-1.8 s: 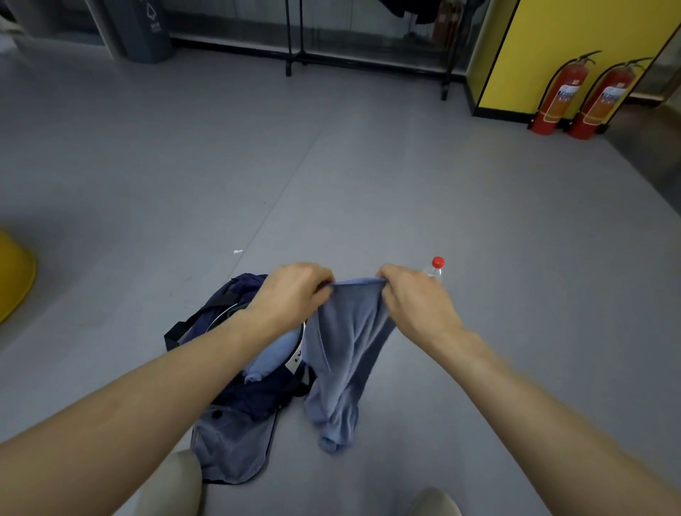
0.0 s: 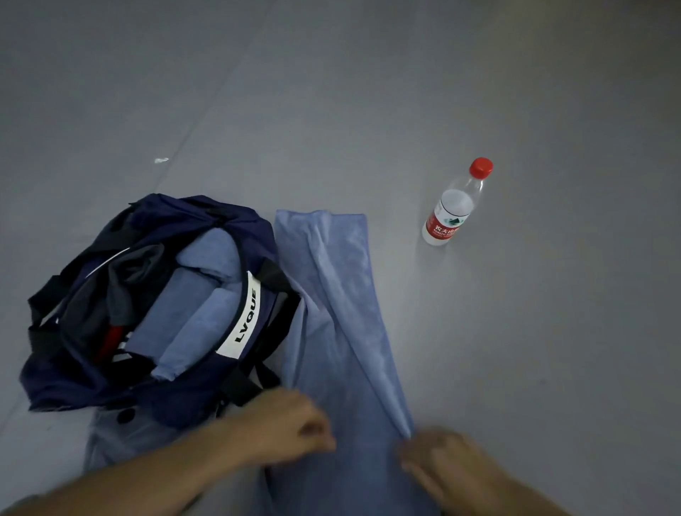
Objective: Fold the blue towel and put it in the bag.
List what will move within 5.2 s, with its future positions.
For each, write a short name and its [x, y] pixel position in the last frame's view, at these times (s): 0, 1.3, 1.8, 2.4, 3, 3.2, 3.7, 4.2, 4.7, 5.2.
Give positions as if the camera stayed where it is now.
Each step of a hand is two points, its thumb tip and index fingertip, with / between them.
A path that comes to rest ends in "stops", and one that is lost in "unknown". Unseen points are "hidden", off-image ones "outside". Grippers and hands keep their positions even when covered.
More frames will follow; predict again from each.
blue towel: [335, 367] [362, 341] [359, 338] [362, 348] [353, 429] [353, 433] [350, 426] [364, 385] [365, 383] [367, 371]
left hand: [337, 436]/[331, 429] [320, 228]/[320, 202] [331, 227]/[332, 221] [330, 209]/[319, 199] [272, 508]/[274, 496] [332, 474]/[324, 436] [302, 328]/[304, 324] [300, 294]/[308, 293] [334, 346]/[348, 330] [304, 409]/[335, 360]
right hand: [399, 453]/[400, 449] [387, 247]/[384, 235] [374, 231]/[375, 207] [417, 242]/[432, 229] outside [389, 478]/[403, 481] [401, 372]/[402, 343] [421, 344]/[419, 314] [379, 411]/[388, 369] [396, 414]/[394, 360]

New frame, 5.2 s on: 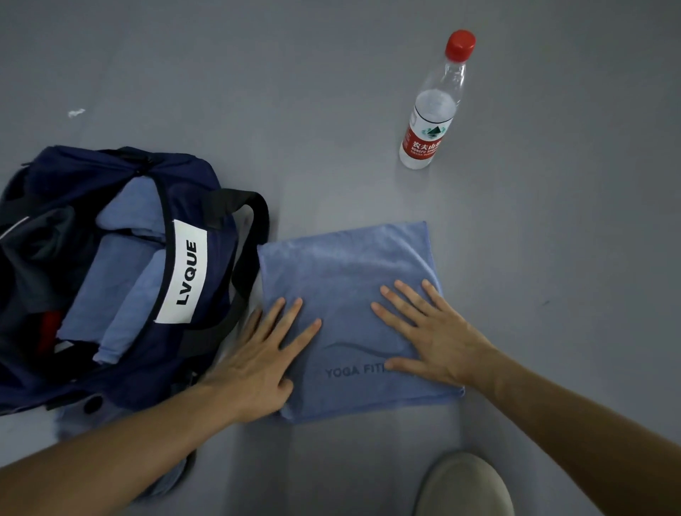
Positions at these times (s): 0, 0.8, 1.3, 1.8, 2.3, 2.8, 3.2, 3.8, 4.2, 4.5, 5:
blue towel: [351, 319] [359, 328] [361, 310] [359, 341] [363, 340] [367, 338] [360, 320] [351, 343] [349, 314] [344, 313] [345, 285]
left hand: [288, 370]/[313, 313] [295, 250]/[289, 237] [287, 226]/[274, 226] [260, 361]/[260, 359] [334, 332]/[326, 298] [289, 305]/[296, 292] [269, 274]/[266, 278] [338, 352]/[307, 318] [333, 282]/[339, 244] [351, 324]/[353, 280] [340, 318]/[335, 300]
right hand: [389, 360]/[381, 303] [409, 246]/[399, 220] [441, 226]/[437, 224] [460, 378]/[447, 373] [394, 343]/[399, 304] [436, 306]/[430, 285] [463, 304]/[452, 300] [425, 367]/[397, 341] [376, 377]/[353, 341] [376, 395]/[351, 364] [353, 309]/[365, 329]

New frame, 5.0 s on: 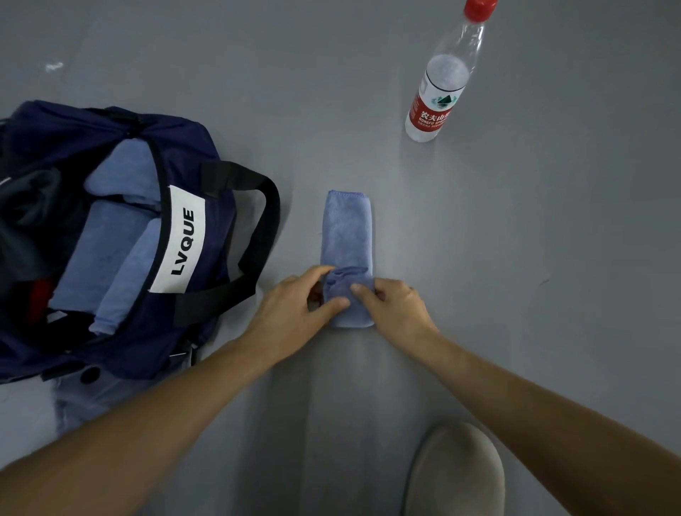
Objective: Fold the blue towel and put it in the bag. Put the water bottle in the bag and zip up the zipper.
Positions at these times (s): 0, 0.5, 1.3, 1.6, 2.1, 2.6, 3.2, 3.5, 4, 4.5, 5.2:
blue towel: [347, 261] [348, 251] [343, 261] [331, 267] outside [103, 230] [205, 218] [254, 194] [229, 195] stops
navy duffel bag: [115, 243] [115, 243] [115, 243] [115, 243] [103, 248] [115, 249] [192, 228] [239, 215] [249, 225] [255, 233] [259, 236]
left hand: [342, 293]/[337, 275] [347, 289]/[351, 265] [338, 254]/[318, 238] [329, 254]/[295, 234] [47, 168]/[11, 129] [124, 220]/[118, 207] [237, 210]/[213, 203] [286, 191]/[234, 155] [159, 148]/[132, 129] [251, 226]/[233, 171] [223, 249]/[240, 217]
right hand: [354, 285]/[365, 305] [354, 324]/[362, 261] [350, 265]/[357, 218] [334, 264]/[334, 242] [145, 188]/[178, 145] [199, 225]/[200, 160] [280, 131]/[237, 82] [325, 144]/[309, 44] [337, 200]/[321, 133] [290, 228]/[300, 162] [423, 51]/[458, 29]

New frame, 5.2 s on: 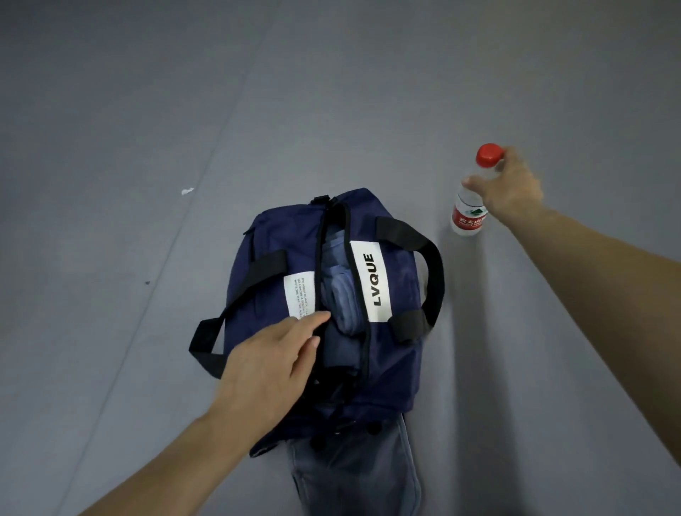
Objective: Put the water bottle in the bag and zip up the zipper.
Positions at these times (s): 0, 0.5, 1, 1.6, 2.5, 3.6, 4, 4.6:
clear water bottle with red cap: [476, 194] [429, 224] hidden [368, 466] [332, 428] [317, 384] [318, 369] [319, 357]
navy duffel bag: [323, 314] [323, 314] [323, 314] [324, 308] [320, 292] [321, 289] [318, 282] [319, 280]
left hand: [314, 338]/[326, 312] [312, 353]/[308, 284] unknown
right hand: [462, 180]/[489, 162] [422, 204]/[447, 166] unknown

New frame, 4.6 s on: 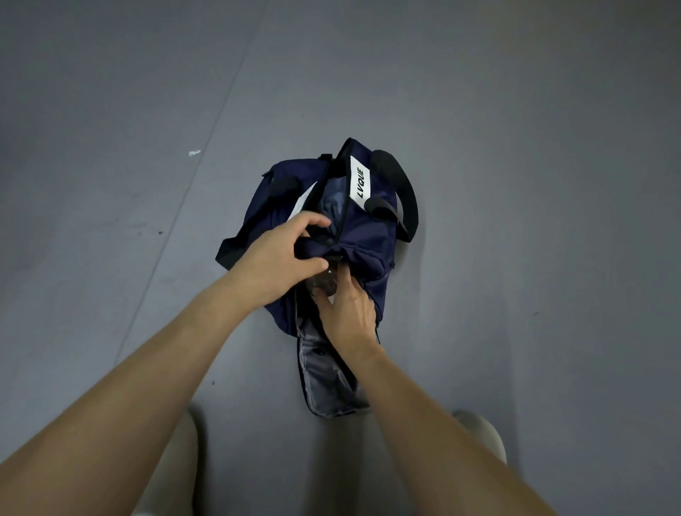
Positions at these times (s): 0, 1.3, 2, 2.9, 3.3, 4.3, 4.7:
clear water bottle with red cap: [328, 282] [327, 297] [328, 302] [328, 302] [328, 302] [356, 475] [341, 456]
navy duffel bag: [321, 234] [319, 237] [323, 238] [323, 229] [328, 287] [335, 320] [334, 312]
left hand: [327, 261]/[332, 226] [322, 271]/[316, 254] [324, 275]/[334, 245] [303, 287]/[302, 271] [309, 351]/[307, 351] [340, 429]/[356, 414] [319, 430]/[331, 380]
right hand: [319, 288]/[338, 262] [326, 297]/[341, 282] [361, 340]/[388, 312] [367, 275]/[356, 253] [384, 351]/[376, 351] [396, 497]/[368, 472] [365, 501]/[328, 462]

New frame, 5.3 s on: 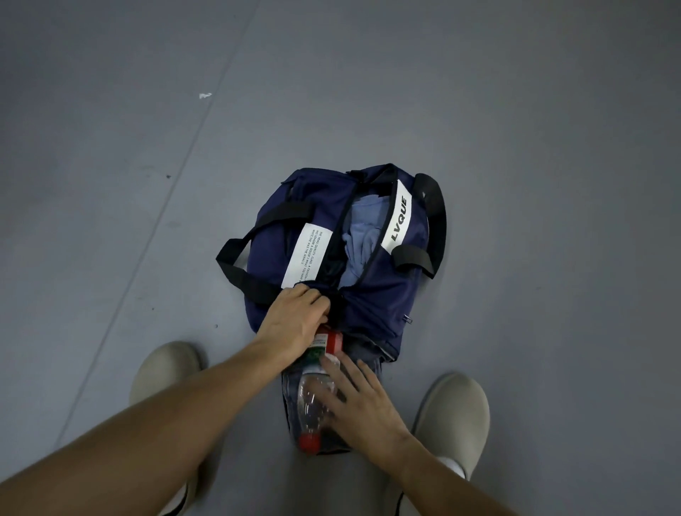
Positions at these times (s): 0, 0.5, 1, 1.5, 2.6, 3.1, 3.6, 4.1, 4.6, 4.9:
clear water bottle with red cap: [318, 386] [337, 297] hidden hidden hidden hidden hidden hidden hidden hidden
navy duffel bag: [338, 261] [342, 242] [342, 236] [341, 242] [345, 249] [345, 252] [344, 251] stops
left hand: [321, 324]/[319, 318] [344, 271]/[338, 277] [335, 278]/[329, 269] [343, 330]/[331, 319] [347, 164]/[367, 150] [336, 169]/[359, 147] [327, 176]/[351, 147] [349, 155]/[361, 143] [350, 150]/[359, 146] [338, 139]/[349, 133]
right hand: [323, 425]/[312, 380] [331, 304]/[344, 300] [339, 295]/[336, 301] [341, 329]/[350, 330] [376, 146]/[375, 148] [365, 156]/[367, 156] [369, 160]/[370, 162] [374, 153]/[375, 156] [366, 157]/[358, 158] [366, 184]/[362, 190]

